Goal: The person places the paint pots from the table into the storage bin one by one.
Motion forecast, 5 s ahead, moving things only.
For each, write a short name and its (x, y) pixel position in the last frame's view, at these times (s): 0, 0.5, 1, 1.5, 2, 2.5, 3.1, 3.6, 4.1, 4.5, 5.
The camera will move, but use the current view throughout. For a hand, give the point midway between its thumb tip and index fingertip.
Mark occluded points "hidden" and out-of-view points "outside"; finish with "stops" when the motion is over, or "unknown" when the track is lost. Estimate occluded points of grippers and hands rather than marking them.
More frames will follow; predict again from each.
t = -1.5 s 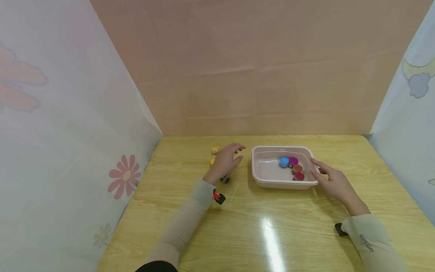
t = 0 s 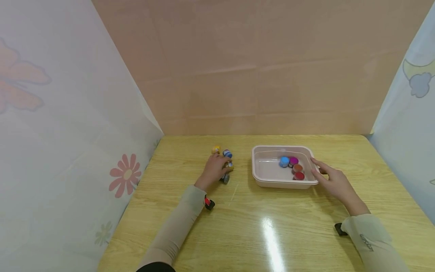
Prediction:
ochre paint pot: (230, 165) (230, 161) (231, 158) (233, 156) (239, 157) (248, 158) (269, 161) (282, 162) stops
left hand: (235, 166) (234, 163) (237, 159) (239, 157) (244, 157) (254, 159) (278, 162) (292, 164) (296, 163) (294, 163) (294, 168)

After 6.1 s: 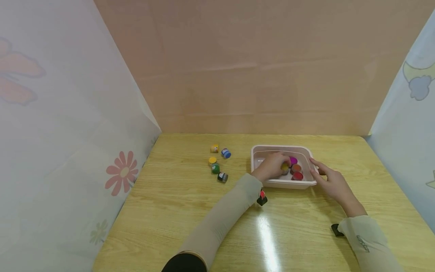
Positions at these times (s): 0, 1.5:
left hand: (293, 170) (282, 159)

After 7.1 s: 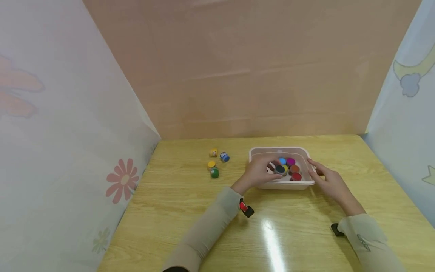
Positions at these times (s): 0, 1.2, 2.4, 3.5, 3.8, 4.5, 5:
black paint pot: (279, 171) (288, 175) stops
left hand: (287, 173) (296, 177) (295, 179) (295, 178) (295, 177) (285, 169) (248, 165)

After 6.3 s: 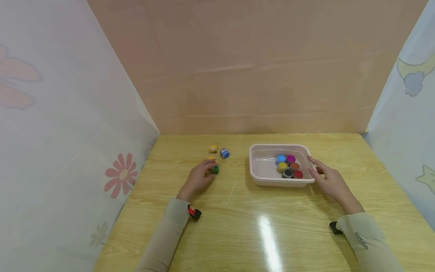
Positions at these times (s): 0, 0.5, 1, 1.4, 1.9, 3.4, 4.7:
green paint pot: (214, 169) (216, 172) (217, 173) (219, 169) (222, 165) (251, 159) (274, 156)
left hand: (220, 172) (222, 173) (222, 172) (223, 168) (225, 164) (258, 159) (282, 157)

